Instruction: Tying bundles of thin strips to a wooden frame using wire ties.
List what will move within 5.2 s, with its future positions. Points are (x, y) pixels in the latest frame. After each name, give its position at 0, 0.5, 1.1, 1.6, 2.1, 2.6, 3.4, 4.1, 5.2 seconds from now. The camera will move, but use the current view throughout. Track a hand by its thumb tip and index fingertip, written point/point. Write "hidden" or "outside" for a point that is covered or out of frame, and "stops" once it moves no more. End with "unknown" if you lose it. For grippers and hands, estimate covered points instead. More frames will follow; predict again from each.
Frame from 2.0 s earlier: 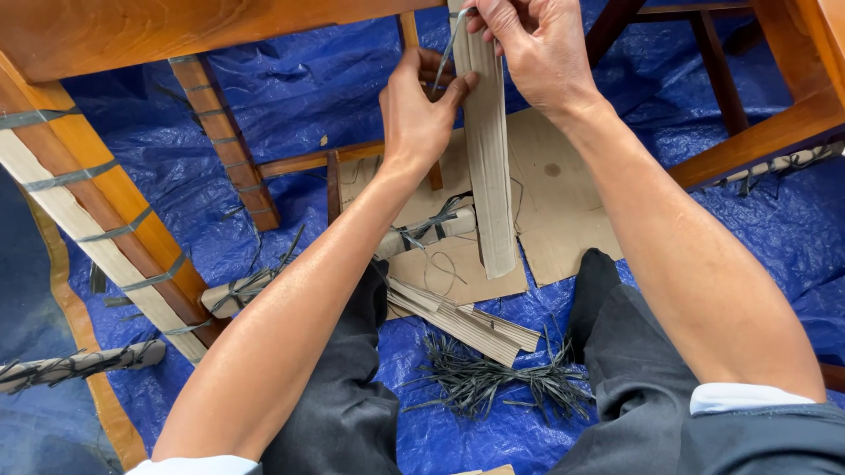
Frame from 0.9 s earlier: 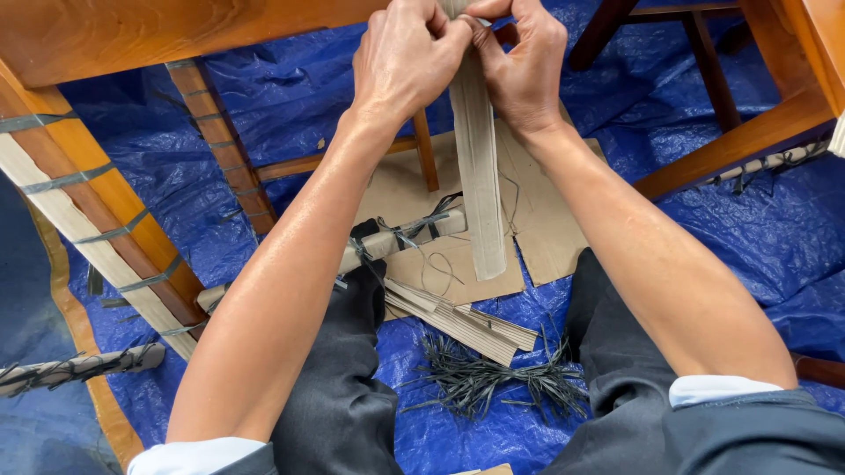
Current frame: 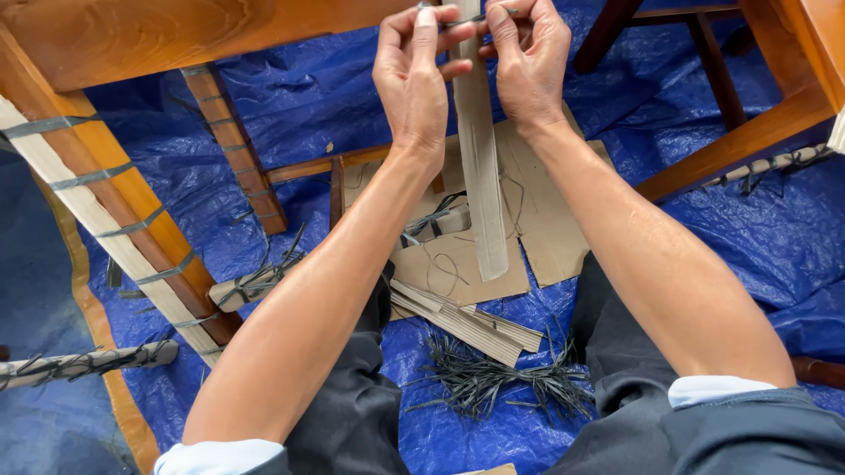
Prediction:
left hand: (421, 12)/(431, 17) (407, 20)/(411, 31) (435, 23)/(430, 30) (437, 35)/(426, 37) (451, 31)/(440, 31) (467, 10)/(464, 2) (463, 13)/(464, 3) (462, 12)/(464, 1) (471, 7)/outside
right hand: (487, 7)/(488, 14) (504, 20)/(508, 32) (483, 20)/(483, 16) (501, 27)/(507, 46) (451, 43)/(457, 34) (465, 39)/(469, 35) (487, 8)/(501, 8) (484, 9)/(488, 15) (488, 4)/(493, 7)

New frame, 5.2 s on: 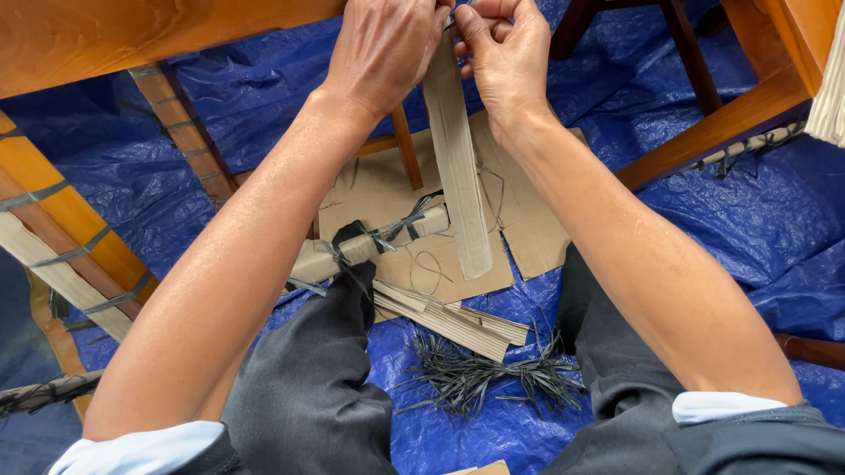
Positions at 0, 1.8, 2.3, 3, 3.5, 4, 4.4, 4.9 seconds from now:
right hand: (461, 5)/(466, 7) (458, 20)/(452, 22) (455, 19)/(449, 32) (456, 11)/(452, 26) (464, 11)/(473, 11) (492, 31)/(499, 23) (560, 182)/(561, 174) (580, 315)/(581, 303)

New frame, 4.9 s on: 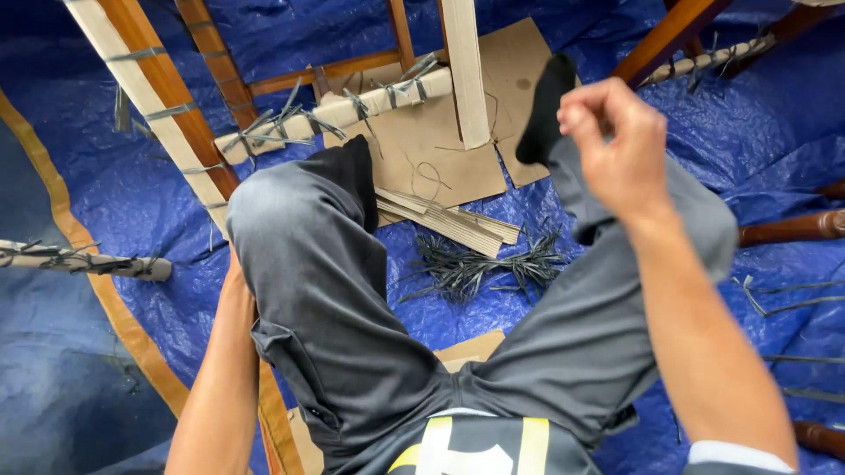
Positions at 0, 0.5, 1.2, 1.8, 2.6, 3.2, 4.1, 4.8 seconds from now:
gray plastic tie strip: hidden hidden hidden hidden hidden hidden (426, 79) outside
bundle of dark gray ties: (486, 265) (486, 265) (453, 270) (447, 289) (403, 237) (423, 217) (419, 249) (419, 249)
left hand: (281, 230)/(299, 229) (291, 246)/(304, 240) (279, 267)/(287, 260) (245, 269)/(254, 262) (303, 245)/(300, 234) (394, 155)/(392, 161) (406, 56)/(411, 59) outside
right hand: (567, 116)/(568, 111) (574, 227)/(587, 200) (462, 253)/(459, 251) (465, 272)/(465, 261) (389, 229)/(392, 231) (414, 221)/(420, 216) (459, 124)/(451, 137) outside

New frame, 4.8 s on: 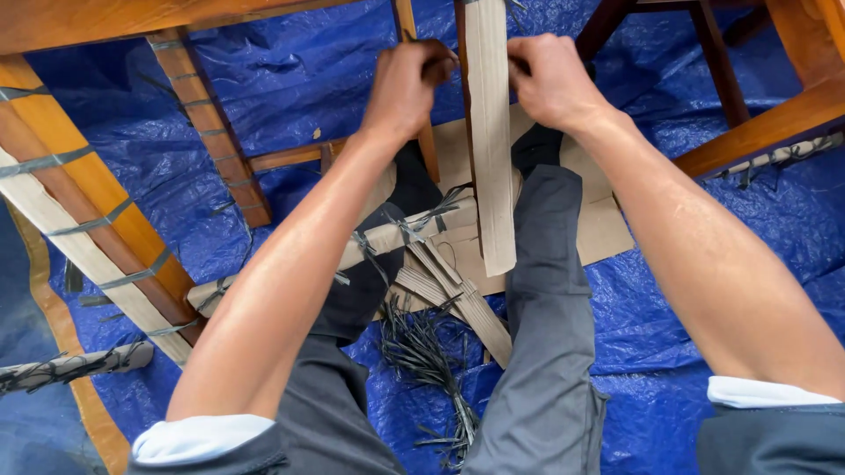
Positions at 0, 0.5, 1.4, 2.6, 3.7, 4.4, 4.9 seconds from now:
gray plastic tie strip: (459, 57) (499, 55) (482, 49) (476, 61) (479, 35) (471, 44) (482, 49)
left hand: (442, 63)/(450, 54) (402, 64)/(395, 68) (480, 12)/(470, 16) (417, 46)/(422, 52) (479, 36)/(470, 28) (443, 21)/(450, 19) (476, 52)/(469, 33)
right hand: (504, 60)/(495, 57) (541, 66)/(545, 71) (481, 36)/(476, 48) (517, 48)/(508, 59) (477, 41)/(481, 34) (487, 37)/(481, 46) (486, 49)/(490, 47)

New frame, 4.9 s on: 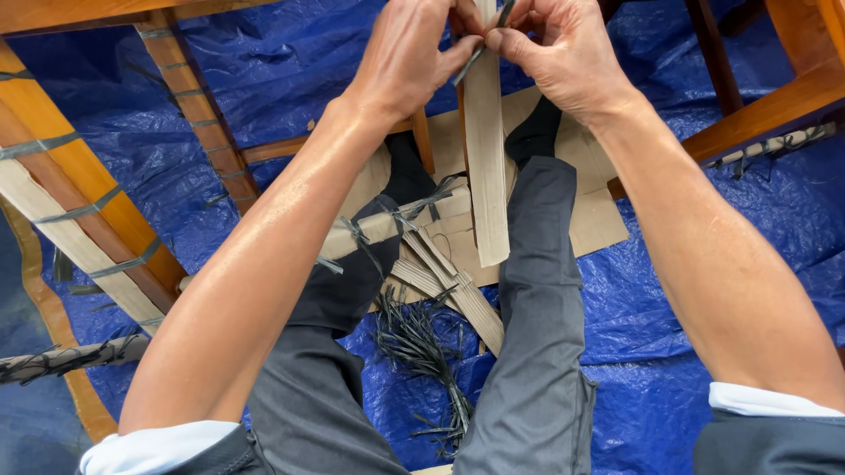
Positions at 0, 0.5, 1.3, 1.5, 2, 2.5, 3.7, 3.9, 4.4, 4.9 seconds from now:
gray plastic tie strip: hidden hidden hidden hidden hidden hidden hidden (400, 267) (304, 269) (476, 180)
bundle of dark gray ties: (429, 356) (429, 356) (429, 356) (429, 356) (429, 356) (423, 366) (435, 329) (436, 332) (428, 349) (436, 343)
left hand: (477, 42)/(469, 23) (478, 28)/(469, 18) (475, 18)/(472, 15) (465, 29)/(464, 19) (382, 280)/(382, 276) (384, 296)/(384, 290) (418, 281)/(399, 273) (407, 273)/(398, 271) (328, 278)/(330, 287) (439, 182)/(440, 181)
right hand: (486, 40)/(491, 37) (490, 36)/(498, 24) (500, 50)/(510, 54) (510, 74)/(517, 65) (455, 305)/(472, 284) (419, 362)/(445, 324) (444, 337)/(454, 328) (447, 333)/(454, 325) (441, 343)/(446, 330) (531, 230)/(515, 247)

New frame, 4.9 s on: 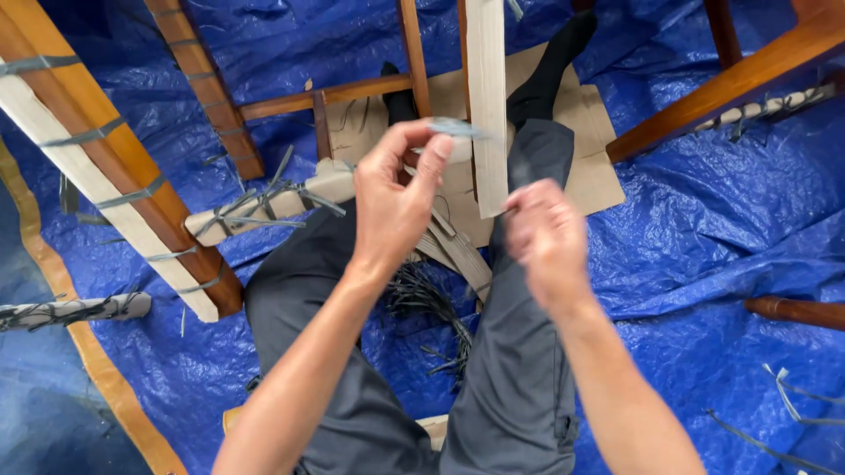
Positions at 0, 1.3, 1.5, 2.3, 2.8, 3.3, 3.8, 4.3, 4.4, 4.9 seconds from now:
gray plastic tie strip: (478, 137) (504, 42) (502, 45) (503, 30) (489, 31) (495, 36) (501, 38) (485, 34) (488, 34) (493, 40)
left hand: (442, 136)/(443, 136) (437, 64)/(430, 70) (448, 71)/(438, 76) (505, 23)/(494, 17) (471, 34)/(467, 11) (484, 16)/(477, 9) (494, 24)/(480, 39) (457, 27)/(437, 16) (457, 23)/(440, 8) (481, 55)/(458, 31)
right hand: (531, 191)/(514, 208) (531, 49)/(545, 53) (507, 49)/(516, 44) (479, 46)/(478, 38) (486, 36)/(482, 41) (512, 50)/(497, 35) (504, 41)/(511, 33) (521, 39)/(525, 49) (522, 41)/(524, 50) (534, 23)/(535, 38)

